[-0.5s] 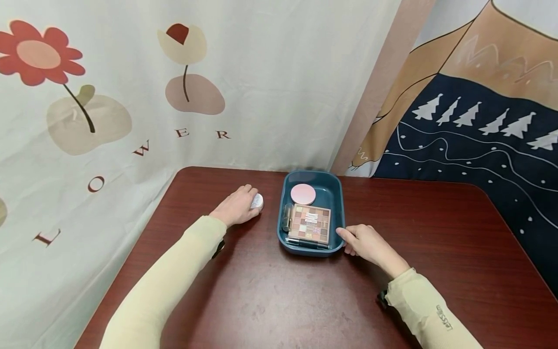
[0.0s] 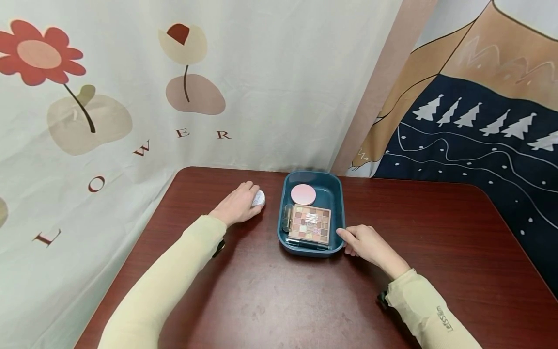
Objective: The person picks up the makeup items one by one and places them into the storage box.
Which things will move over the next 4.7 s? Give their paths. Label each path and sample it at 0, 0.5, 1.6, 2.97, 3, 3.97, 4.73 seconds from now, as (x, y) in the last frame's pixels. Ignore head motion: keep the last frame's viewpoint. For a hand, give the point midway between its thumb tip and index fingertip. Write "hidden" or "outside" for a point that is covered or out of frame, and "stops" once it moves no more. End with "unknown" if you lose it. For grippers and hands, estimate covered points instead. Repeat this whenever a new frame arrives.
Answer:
small white round compact: (257, 198) (260, 194) (276, 183) (303, 183) (304, 183) (320, 186) (326, 190)
left hand: (252, 198) (254, 193) (271, 184) (298, 185) (299, 185) (316, 187) (322, 191)

